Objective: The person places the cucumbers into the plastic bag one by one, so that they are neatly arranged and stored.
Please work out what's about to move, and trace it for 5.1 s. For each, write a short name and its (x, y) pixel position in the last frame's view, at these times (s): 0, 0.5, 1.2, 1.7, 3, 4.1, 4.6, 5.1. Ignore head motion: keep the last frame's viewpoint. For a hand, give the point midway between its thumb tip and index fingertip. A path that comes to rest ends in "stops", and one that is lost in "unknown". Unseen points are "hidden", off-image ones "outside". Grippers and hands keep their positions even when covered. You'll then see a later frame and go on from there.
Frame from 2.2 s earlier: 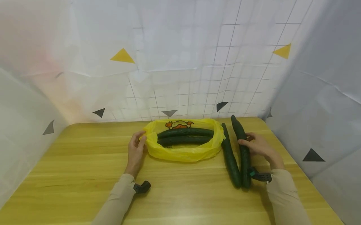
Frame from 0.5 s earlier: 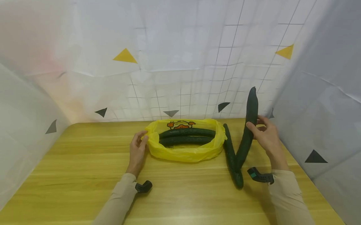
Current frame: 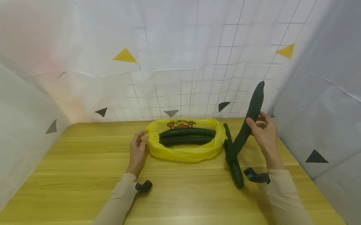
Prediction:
long dark green cucumber: (250, 122) (251, 116) (247, 110) (232, 114) (211, 122) (200, 121) (194, 122) (189, 124)
right hand: (257, 115) (256, 112) (251, 109) (236, 113) (215, 121) (205, 124) (200, 124) (196, 126)

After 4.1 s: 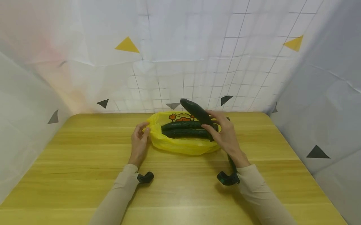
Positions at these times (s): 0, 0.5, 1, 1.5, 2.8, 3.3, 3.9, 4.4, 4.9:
long dark green cucumber: (203, 116) (196, 117) (191, 119) (186, 123) (188, 135) (189, 139) stops
right hand: (208, 119) (203, 119) (198, 121) (192, 124) (188, 134) (188, 139) stops

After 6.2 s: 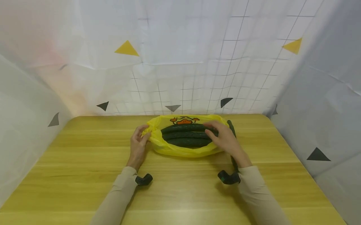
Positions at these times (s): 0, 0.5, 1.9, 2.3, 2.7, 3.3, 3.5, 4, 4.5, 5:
long dark green cucumber: (234, 160) (234, 160) (234, 160) (234, 160) (238, 153) (239, 153) (239, 152) (241, 145) (243, 138) (244, 132)
right hand: (208, 128) (223, 122) (236, 135) (235, 137) (235, 138) (236, 137) (238, 136) (241, 129) (244, 122) (246, 118)

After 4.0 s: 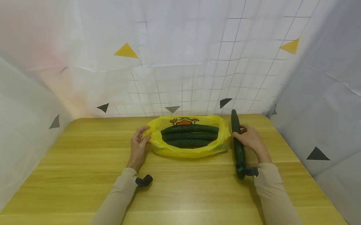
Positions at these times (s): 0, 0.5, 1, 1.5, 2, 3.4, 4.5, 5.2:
long dark green cucumber: (239, 144) (240, 137) (240, 131) (243, 125) (244, 120) (246, 108) (226, 108) (211, 114)
right hand: (240, 129) (243, 122) (245, 118) (250, 113) (251, 109) (251, 104) (230, 109) (216, 116)

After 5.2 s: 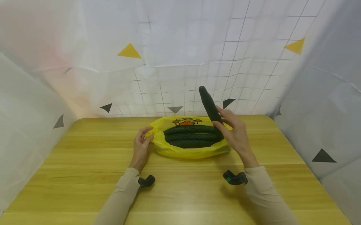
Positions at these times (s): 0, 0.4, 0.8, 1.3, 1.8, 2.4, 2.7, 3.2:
long dark green cucumber: (214, 115) (204, 120) (197, 123) (193, 127) (192, 130) (192, 134) stops
right hand: (219, 116) (209, 122) (203, 125) (198, 128) (195, 131) (193, 135) stops

